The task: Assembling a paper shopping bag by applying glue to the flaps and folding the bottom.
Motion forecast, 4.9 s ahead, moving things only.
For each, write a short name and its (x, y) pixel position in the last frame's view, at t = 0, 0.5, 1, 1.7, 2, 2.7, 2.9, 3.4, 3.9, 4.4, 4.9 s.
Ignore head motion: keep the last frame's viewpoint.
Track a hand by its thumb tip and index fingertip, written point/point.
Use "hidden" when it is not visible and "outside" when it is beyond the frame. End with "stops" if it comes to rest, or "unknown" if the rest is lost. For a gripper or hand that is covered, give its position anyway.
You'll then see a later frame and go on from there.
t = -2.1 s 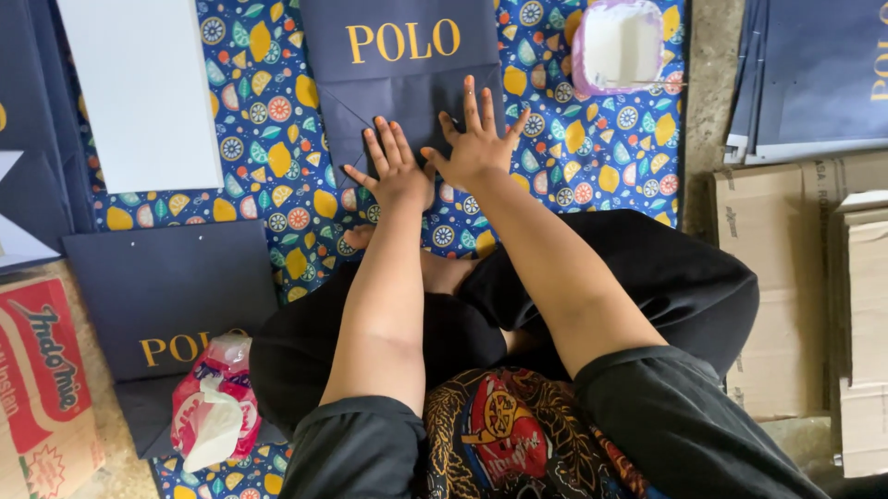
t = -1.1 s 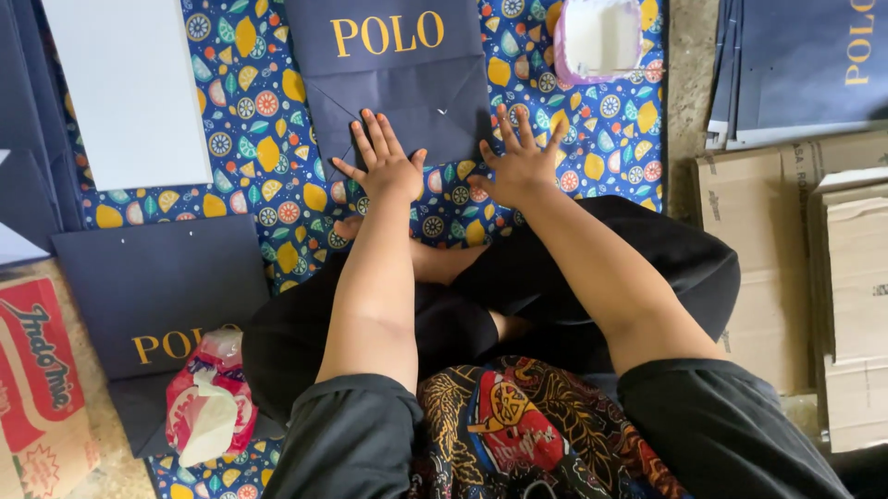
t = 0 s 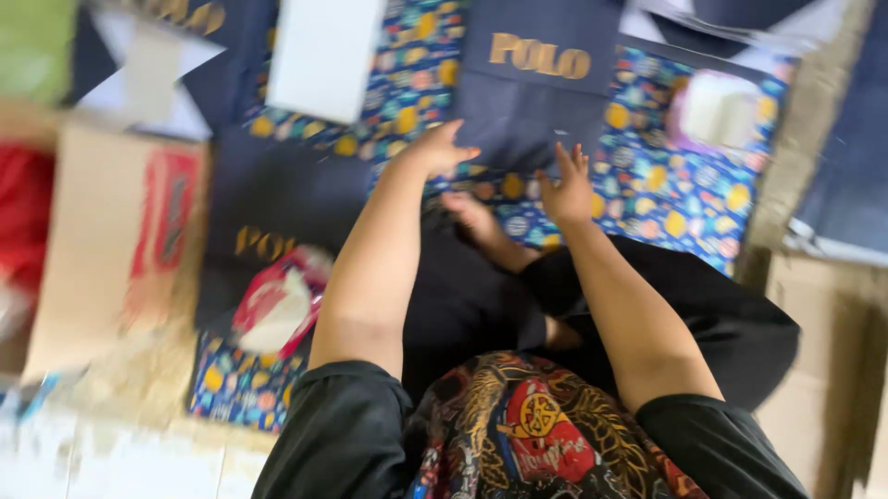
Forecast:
white tissue: (277, 316) (277, 316) (285, 314) (509, 167) (552, 191) (545, 166) (555, 158) (551, 172) (580, 175) (555, 190) (581, 179)
left hand: (484, 158)/(464, 124) (270, 302)/(264, 288) (267, 300)/(268, 305) (513, 152)/(503, 125) (542, 183)/(544, 147) (515, 156)/(509, 114) (514, 165)/(535, 124) (527, 150)/(518, 149) (558, 189)/(555, 181) (543, 168)/(547, 160) (562, 166)/(553, 157)
right hand: (539, 175)/(559, 145) (286, 284)/(264, 277) (293, 295)/(284, 292) (539, 137)/(546, 107) (577, 170)/(604, 141) (588, 177)/(595, 152) (598, 180)/(604, 170) (598, 159)/(603, 151) (565, 158)/(577, 177) (561, 182)/(566, 159) (576, 162)/(586, 154)

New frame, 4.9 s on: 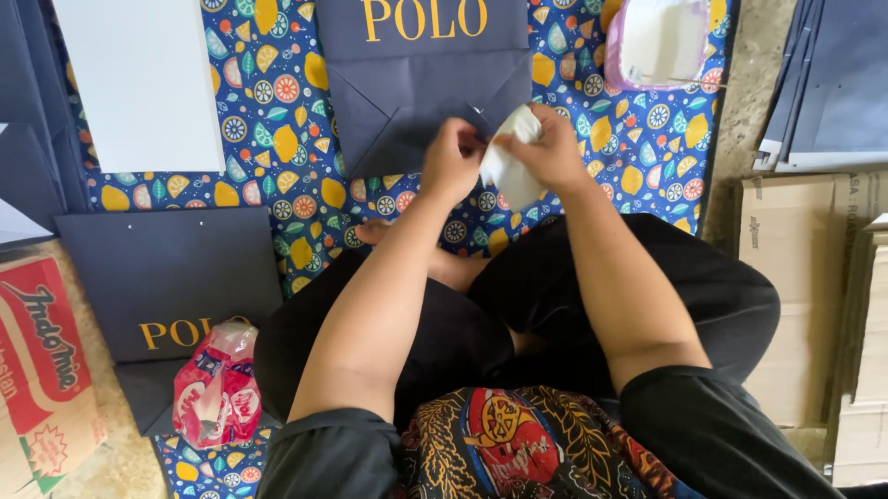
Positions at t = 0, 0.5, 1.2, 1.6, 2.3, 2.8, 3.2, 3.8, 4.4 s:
white tissue: (512, 155) (482, 112) (497, 107) (485, 97) (487, 103) (500, 102) (489, 93) (489, 110) (541, 102)
left hand: (487, 144)/(475, 133) (486, 161)/(452, 110) (488, 155)/(451, 105) (488, 154)/(452, 105) (488, 154)/(452, 104) (489, 155)/(453, 105) (488, 154)/(454, 104) (488, 155)/(453, 105) (483, 184)/(425, 134)
right hand: (500, 140)/(510, 127) (476, 121)/(482, 123) (522, 130)/(491, 118) (499, 108)/(473, 97) (501, 114)/(473, 108) (514, 117)/(488, 105) (503, 101)/(479, 97) (499, 122)/(477, 121) (530, 94)/(534, 95)

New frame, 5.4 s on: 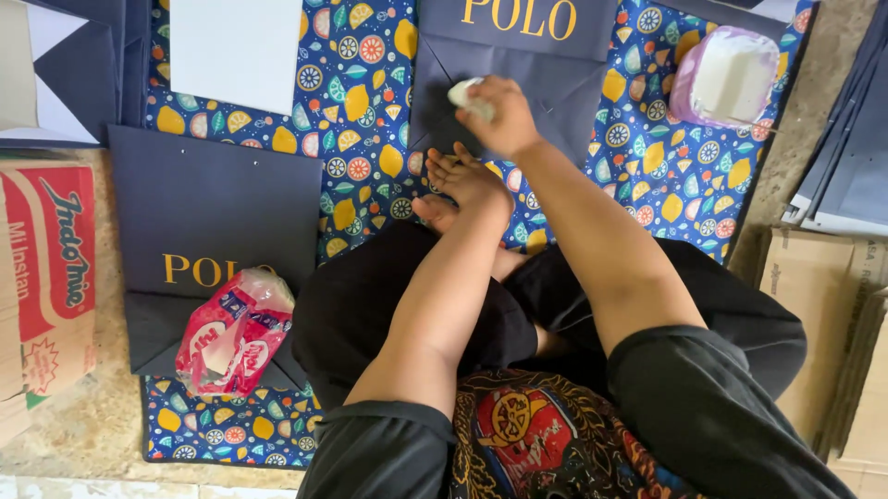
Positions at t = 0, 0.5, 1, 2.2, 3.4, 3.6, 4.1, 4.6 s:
white tissue: (470, 97) (438, 131) (414, 132) (455, 116) (519, 73) (541, 98) (550, 111) (564, 109)
left hand: (495, 193)/(455, 145) (470, 168)/(449, 154) (469, 166)/(450, 154) (483, 184)/(449, 144) (486, 182)/(445, 147) (499, 173)/(444, 145) (488, 202)/(442, 143) (472, 159)/(444, 139)
right hand: (460, 114)/(467, 93) (440, 134)/(423, 126) (418, 137)/(425, 136) (451, 114)/(454, 109) (514, 64)/(523, 59) (538, 103)/(546, 94) (547, 106)/(548, 104) (563, 106)/(568, 97)

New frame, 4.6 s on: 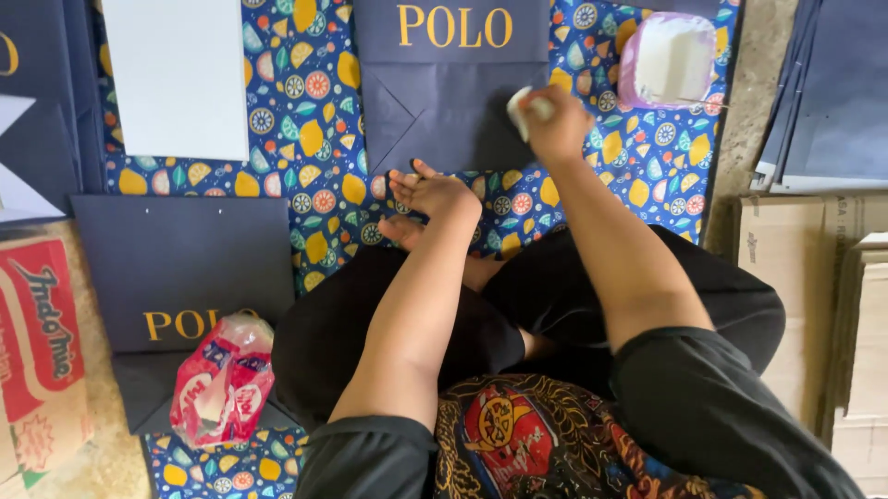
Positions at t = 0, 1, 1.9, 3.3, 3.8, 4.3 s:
navy POLO paper bag with folded bottom: (455, 53) (455, 53) (437, 41) (205, 320) (217, 302) (193, 319)
white tissue: (526, 111) (556, 164) (526, 97) (330, 358) (328, 370) (282, 354)
left hand: (443, 173)/(413, 158) (472, 205)/(413, 157) (345, 105)/(331, 102) (132, 398)/(145, 402) (133, 367)/(140, 374) (124, 354)/(96, 352)
right hand: (524, 108)/(528, 99) (550, 165)/(553, 159) (509, 91)/(531, 84) (315, 320)/(344, 333) (299, 346)/(328, 340) (274, 347)/(282, 303)

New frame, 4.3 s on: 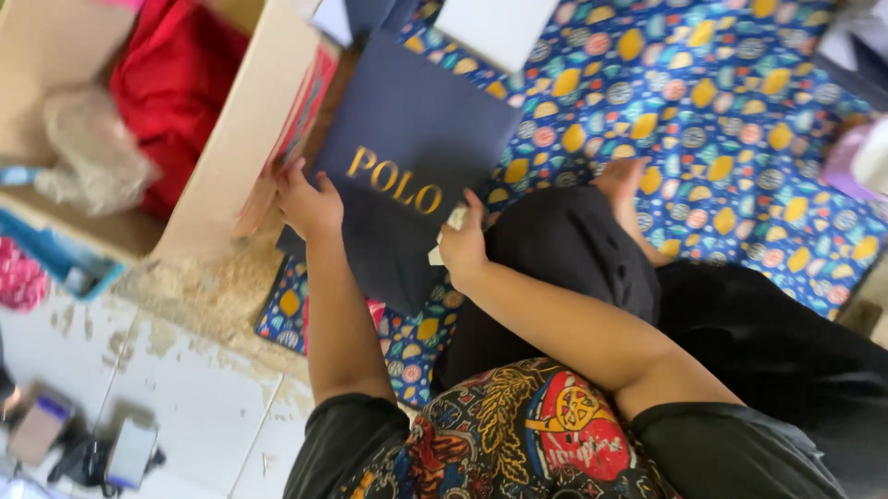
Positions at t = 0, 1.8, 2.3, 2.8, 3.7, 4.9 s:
navy POLO paper bag with folded bottom: (405, 172) (435, 160) stops
white tissue: (447, 238) hidden hidden hidden (771, 234) outside
navy POLO paper bag with open white flaps: (863, 42) (865, 81) outside (881, 78) (814, 80) outside
left hand: (324, 176)/(307, 162) (886, 16)/outside outside outside outside outside

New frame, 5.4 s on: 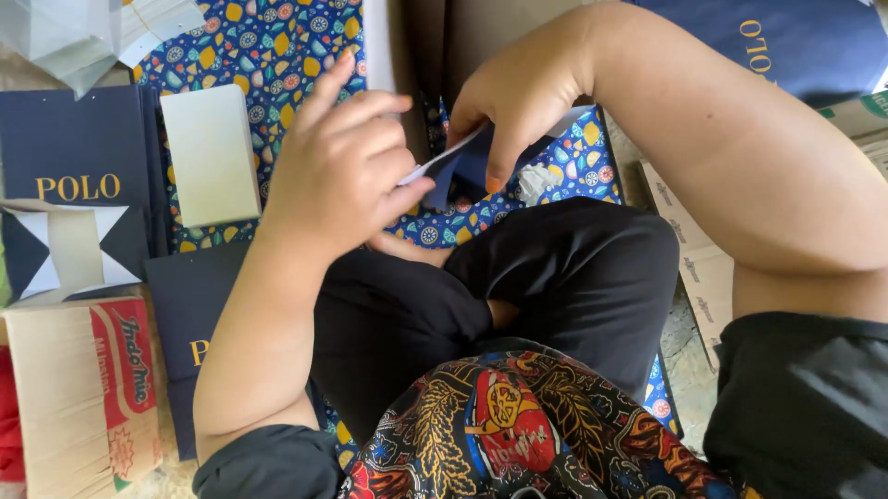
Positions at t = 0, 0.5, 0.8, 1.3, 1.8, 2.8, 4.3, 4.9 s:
navy POLO paper bag with open white flaps: (465, 97) (432, 120) (431, 120) (422, 101) (405, 110) (425, 122) (419, 123) (428, 122)
left hand: (436, 175)/(403, 175) (398, 164)/(357, 156) (404, 127)/(405, 84) (448, 185)/(439, 146) (445, 186)/(426, 161) (417, 197)/(400, 182) (401, 200)/(403, 206) (450, 189)/(450, 200)
right hand: (493, 189)/(461, 164) (473, 167)/(450, 125) (471, 121)/(452, 41) (463, 195)/(454, 130) (464, 192)/(459, 146) (441, 182)/(444, 177) (475, 163)/(474, 167) (453, 198)/(452, 188)

